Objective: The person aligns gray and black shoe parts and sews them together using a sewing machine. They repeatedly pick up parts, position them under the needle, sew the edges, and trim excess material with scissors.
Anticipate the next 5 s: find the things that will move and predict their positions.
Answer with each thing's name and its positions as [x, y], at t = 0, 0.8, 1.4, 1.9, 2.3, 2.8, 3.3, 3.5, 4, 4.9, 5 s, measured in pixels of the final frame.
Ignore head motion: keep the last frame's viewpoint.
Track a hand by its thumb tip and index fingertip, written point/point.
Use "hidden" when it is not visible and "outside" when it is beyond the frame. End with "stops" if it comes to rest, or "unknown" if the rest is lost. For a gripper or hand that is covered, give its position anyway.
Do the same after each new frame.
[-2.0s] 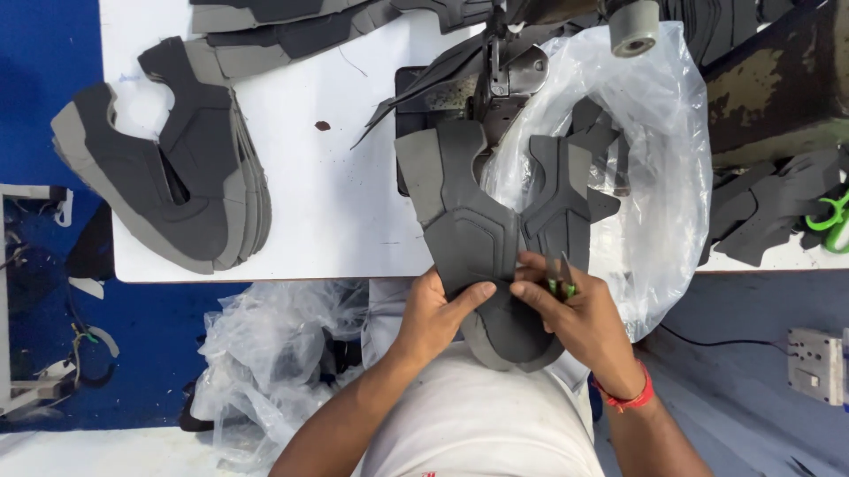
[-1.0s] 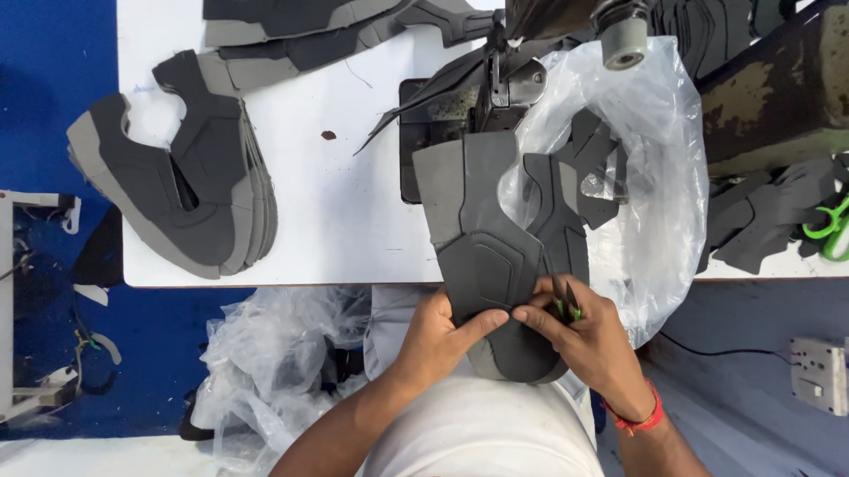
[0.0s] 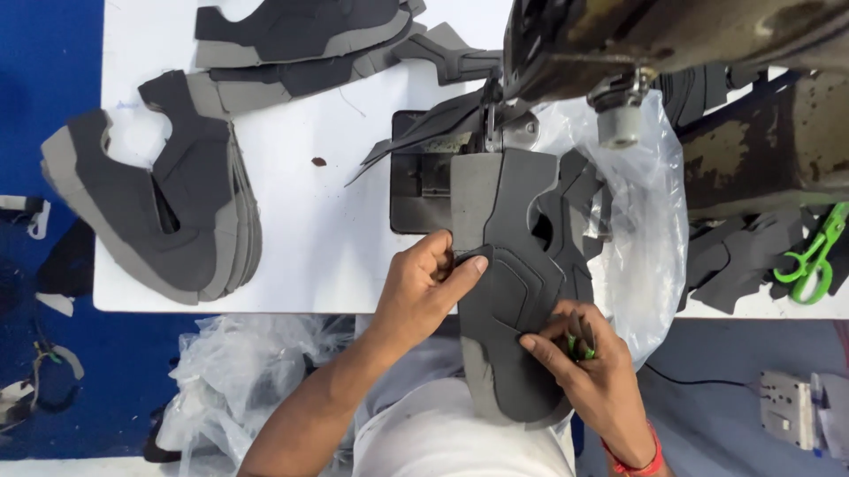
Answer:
green-handled thread snips: [580, 342] [570, 310] [575, 246] [579, 227] [581, 187] [575, 169] [554, 168] [548, 167] [578, 184] [524, 272] [517, 271]
gray and black shoe upper: [517, 289] [504, 249] [504, 213] [506, 192] [508, 171] [504, 156] [470, 174] [457, 176] [458, 172] [466, 159] [469, 159]
left hand: [479, 262]/[447, 278] [471, 212]/[455, 223] [478, 149]/[455, 166] [481, 169]/[473, 157] [479, 153]/[455, 153] [472, 158]/[460, 112] [467, 124]/[497, 94] [470, 119]/[491, 100] [473, 155]/[475, 93] [470, 120]/[492, 69] [471, 116]/[491, 61]
right hand: [531, 342]/[548, 316] [521, 308]/[540, 278] [521, 251]/[544, 211] [522, 232]/[547, 191] [525, 192]/[549, 159] [526, 171]/[543, 162] [498, 170]/[517, 187] [492, 164]/[517, 163] [534, 166]/[534, 171] [495, 268]/[478, 271] [517, 249]/[493, 256]

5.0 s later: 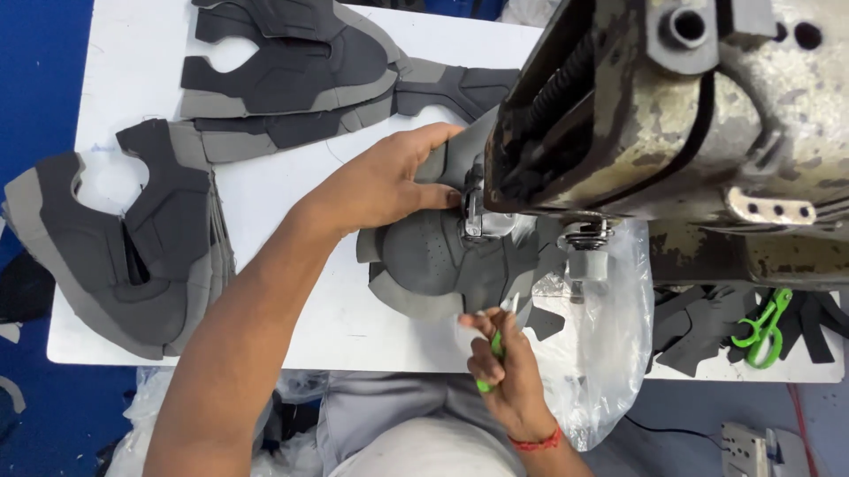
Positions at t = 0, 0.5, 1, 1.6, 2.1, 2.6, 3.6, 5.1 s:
green-handled thread snips: [499, 339] [565, 346] [542, 342] [580, 327] [574, 288] [573, 269] hidden [407, 383]
gray and black shoe upper: [458, 245] [490, 254] [489, 256] [484, 254] [445, 190] [443, 171] [439, 217] [439, 217]
gray and black shoe upper: [416, 194] [416, 194] [416, 194] [416, 194] [416, 194] [416, 194] outside [231, 1]
left hand: [462, 206]/[482, 153] [460, 206]/[479, 145] [458, 196]/[494, 132] [459, 194]/[459, 166] [452, 225]/[453, 193] [453, 205]/[452, 167] [339, 129]/[300, 86] [87, 69]/outside
right hand: [500, 318]/[476, 322] [515, 317]/[523, 339] [494, 318]/[498, 334] [537, 307]/[551, 324] [525, 274]/[533, 287] [523, 247]/[534, 256] [456, 361]/[447, 363] [380, 395]/[402, 369]

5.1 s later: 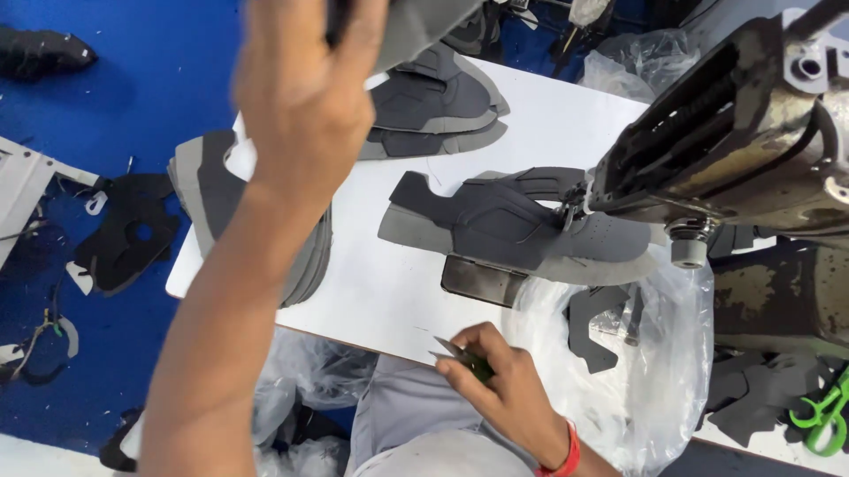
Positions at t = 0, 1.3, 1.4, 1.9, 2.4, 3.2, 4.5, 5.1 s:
green-handled thread snips: [467, 359] [604, 290] [607, 279] [628, 345] [604, 365] [659, 392] [664, 433] [555, 442]
gray and black shoe upper: [524, 228] [495, 202] [492, 194] [486, 168] [509, 214] stops
gray and black shoe upper: [219, 199] [219, 199] [219, 199] [219, 199] [219, 199] [230, 227] [536, 373] [531, 378]
gray and black shoe upper: [405, 27] [413, 95] stops
black shoe overlay panel: hidden hidden hidden hidden hidden [659, 344] [640, 380] [518, 373]
left hand: [345, 42]/outside [511, 220]/[510, 228] [512, 212]/[512, 220] [520, 191]/[518, 213] [379, 272]/[377, 268] [213, 213]/[196, 200] [501, 377]/[508, 357] [491, 391]/[499, 391]
right hand: [443, 364]/[462, 348] [572, 274]/[583, 247] [575, 265]/[585, 240] [604, 326]/[609, 314] [579, 358]/[597, 338] [628, 377]/[634, 364] [633, 419]/[631, 404] [523, 425]/[522, 406]

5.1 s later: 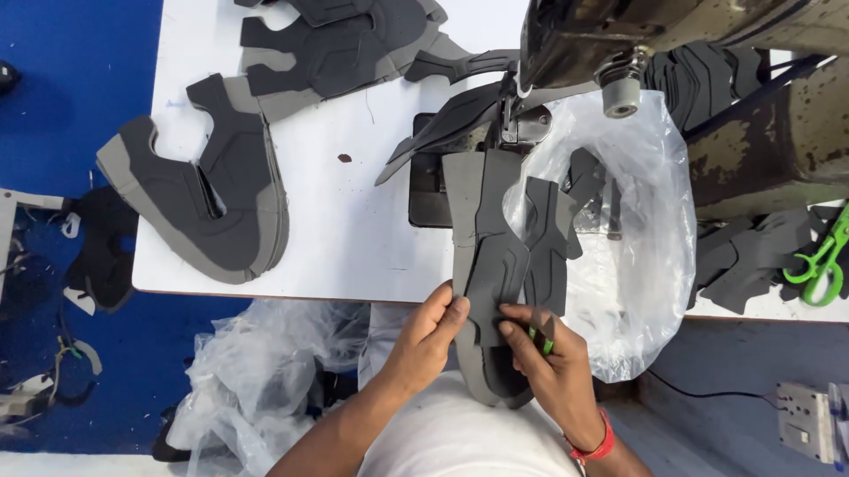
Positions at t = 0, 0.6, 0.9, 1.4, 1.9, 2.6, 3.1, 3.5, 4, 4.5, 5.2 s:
green-handled thread snips: [541, 339] [531, 338] [527, 336] [544, 318] [544, 323] [614, 324] [614, 323] [615, 322] [617, 320] [615, 319] [616, 304]
gray and black shoe upper: [504, 281] [503, 280] [502, 281] [498, 278] [491, 282] [510, 271] [511, 267] [512, 267] [513, 265] [512, 264] [497, 258]
black shoe overlay panel: [494, 281] [487, 276] [485, 277] [487, 285] [477, 285] [449, 262] [448, 261] [449, 260] [452, 258] [452, 259] [456, 253]
left hand: [465, 302]/[477, 303] [482, 315]/[481, 302] [478, 315]/[481, 297] [475, 321]/[477, 300] [485, 330]/[482, 322] [471, 305]/[470, 297] [471, 303]/[471, 298] [474, 304]/[473, 301] [475, 299]/[472, 292] [476, 296]/[474, 289] [480, 290]/[477, 288]
right hand: [507, 330]/[504, 313] [498, 332]/[497, 311] [497, 332]/[494, 310] [504, 322]/[519, 298] [505, 324]/[521, 313] [559, 319]/[570, 291] [559, 317]/[568, 291] [561, 315]/[571, 288] [561, 312]/[571, 284] [565, 308]/[570, 286] [573, 290]/[578, 274]

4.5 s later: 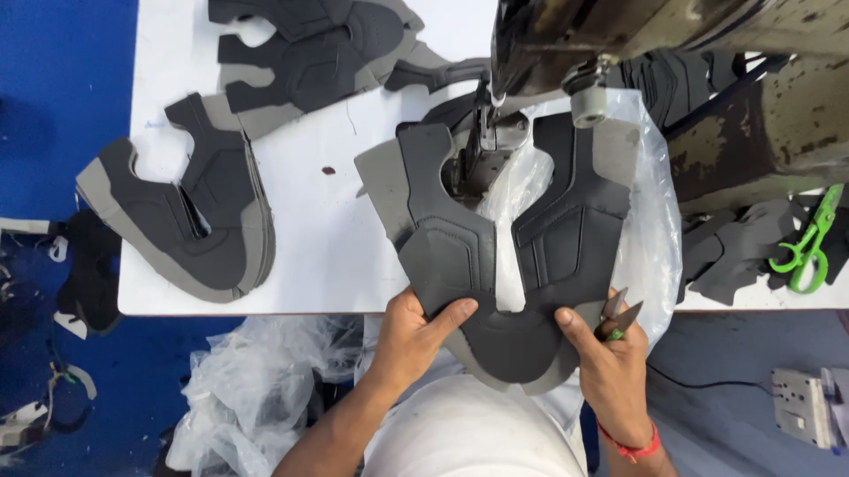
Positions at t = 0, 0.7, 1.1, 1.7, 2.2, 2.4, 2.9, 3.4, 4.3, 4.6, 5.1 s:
green-handled thread snips: [614, 319] [615, 304] [551, 309] [574, 323] [573, 324] [572, 324] [574, 319] [577, 309] [573, 256] [577, 219] [584, 200]
gray and black shoe upper: [507, 268] [492, 261] [495, 282] [504, 284] [502, 285] [506, 285] [510, 279] [508, 260] [503, 213] [504, 194] [509, 182]
black shoe overlay panel: [446, 265] [450, 258] [469, 279] [493, 286] [496, 289] [497, 288] [504, 284] [505, 261] [502, 201] [503, 178] [507, 170]
left hand: [472, 302]/[470, 295] [476, 295]/[473, 292] [486, 320]/[488, 304] [471, 309]/[471, 290] [465, 280]/[457, 288] [467, 277]/[457, 287] [474, 264]/[469, 267] [477, 229]/[455, 242] [476, 164]/[456, 181] [478, 142]/[461, 155] [472, 192]/[462, 155]
right hand: [563, 310]/[568, 287] [571, 291]/[576, 274] [510, 320]/[515, 294] [526, 332]/[536, 301] [526, 332]/[539, 298] [527, 332]/[540, 299] [529, 326]/[543, 296] [526, 317]/[547, 285] [520, 265]/[546, 229] [523, 235]/[548, 196] [533, 216]/[552, 183]

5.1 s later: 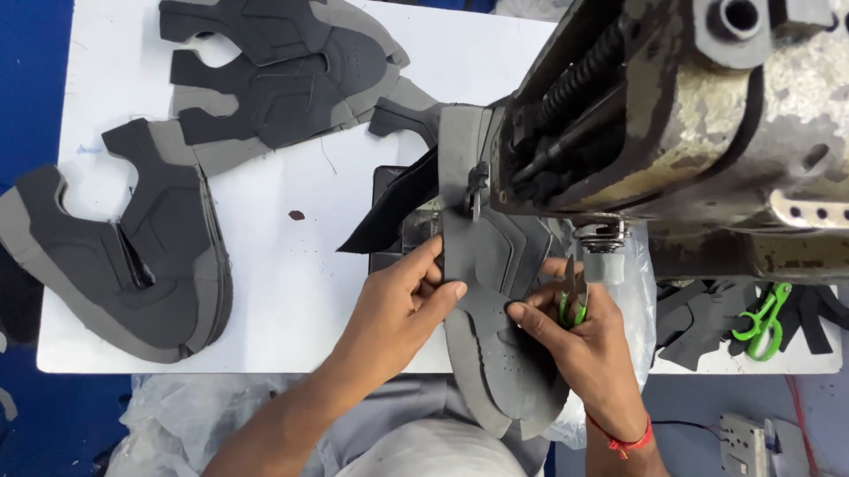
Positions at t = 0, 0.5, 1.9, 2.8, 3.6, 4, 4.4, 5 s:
green-handled thread snips: [573, 295] [571, 266] [570, 282] [506, 339] [566, 313] [590, 283] [575, 260] [577, 253]
gray and black shoe upper: [499, 272] [497, 245] [447, 251] [454, 240] [478, 245] [459, 189] [446, 173] [448, 176]
black shoe overlay panel: [497, 258] [495, 238] [499, 228] [462, 159] [460, 152] [431, 158] [426, 147] [421, 155]
left hand: [460, 287]/[451, 239] [464, 245]/[456, 200] [460, 240]/[471, 174] [459, 208]/[483, 147] [453, 194]/[455, 158] [457, 221]/[451, 170] [457, 207]/[451, 167] [410, 178]/[410, 161]
right hand: [519, 307]/[541, 269] [520, 272]/[544, 235] [524, 255]/[543, 234] [471, 356]/[454, 358] [512, 289]/[532, 293] [547, 256]/[551, 251] [525, 238]/[524, 232] [537, 235]/[541, 241]

